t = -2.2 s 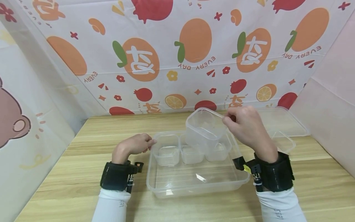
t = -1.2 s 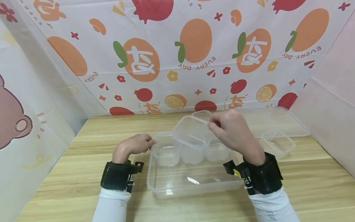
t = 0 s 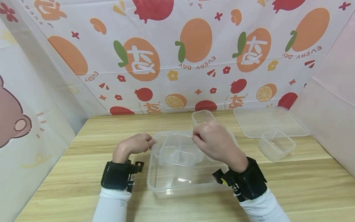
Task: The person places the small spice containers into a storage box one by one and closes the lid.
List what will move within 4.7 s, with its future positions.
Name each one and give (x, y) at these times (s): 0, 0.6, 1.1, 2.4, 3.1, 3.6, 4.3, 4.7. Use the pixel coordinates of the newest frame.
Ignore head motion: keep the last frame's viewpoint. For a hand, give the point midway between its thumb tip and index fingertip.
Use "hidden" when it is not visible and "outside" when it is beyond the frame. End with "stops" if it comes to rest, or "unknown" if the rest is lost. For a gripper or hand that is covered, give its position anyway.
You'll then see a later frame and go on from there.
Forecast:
small clear plastic spice container: (180, 155) (175, 159) (172, 162) (169, 166) (170, 168) (169, 172) (167, 174) (167, 174)
right hand: (185, 138) (179, 142) (177, 144) (174, 151) (176, 152) (173, 155) (169, 159) (170, 161)

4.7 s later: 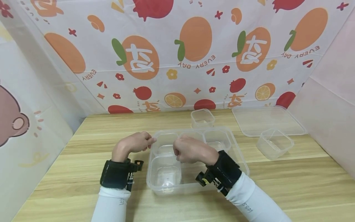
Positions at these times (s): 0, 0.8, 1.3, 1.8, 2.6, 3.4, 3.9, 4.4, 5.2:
right hand: (170, 160) (169, 159) (172, 147) (187, 136) (214, 123) (228, 123) (238, 122) (241, 126) (248, 126)

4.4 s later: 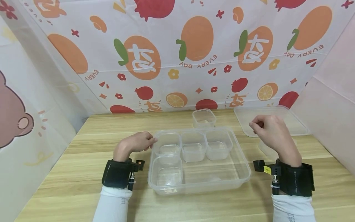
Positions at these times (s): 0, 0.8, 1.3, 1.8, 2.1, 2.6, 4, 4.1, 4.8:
small clear plastic spice container: (274, 146) (274, 146) (274, 146) (274, 146) (274, 146) (274, 146) (277, 146) (277, 145) (275, 138)
right hand: (242, 126) (250, 126) (265, 128) (274, 132) (281, 134) (287, 140) (287, 145) (287, 145) (287, 141)

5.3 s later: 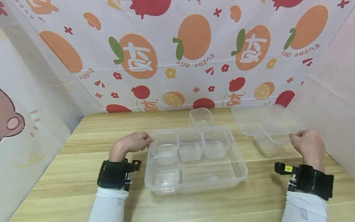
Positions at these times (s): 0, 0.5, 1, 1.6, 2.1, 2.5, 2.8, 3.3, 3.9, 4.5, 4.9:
small clear plastic spice container: (272, 138) (272, 135) (272, 131) (271, 129) (270, 127) (267, 127) (265, 128) (261, 128) (256, 129) (251, 129) (247, 130)
right hand: (284, 137) (283, 135) (285, 133) (284, 131) (282, 129) (281, 128) (279, 128) (274, 126) (267, 126) (263, 126) (258, 126)

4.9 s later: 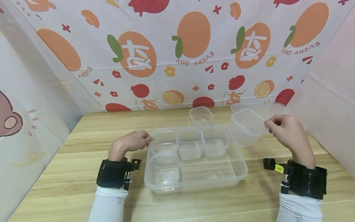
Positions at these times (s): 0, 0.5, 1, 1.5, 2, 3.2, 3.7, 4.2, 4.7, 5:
small clear plastic spice container: (247, 128) (244, 128) (240, 128) (236, 129) (232, 130) (224, 134) (222, 135) (218, 138) (216, 142) (213, 144)
right hand: (258, 124) (256, 124) (251, 124) (245, 124) (242, 123) (233, 126) (231, 126) (225, 128) (219, 131) (217, 133)

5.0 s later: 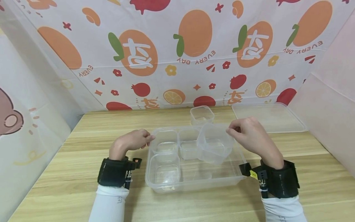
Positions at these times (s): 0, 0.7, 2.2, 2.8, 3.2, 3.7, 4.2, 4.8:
small clear plastic spice container: (215, 143) (211, 147) (205, 156) (201, 159) (200, 159) (200, 161) (198, 162) (198, 165)
right hand: (218, 132) (213, 135) (205, 139) (201, 142) (199, 143) (199, 144) (199, 145) (198, 150)

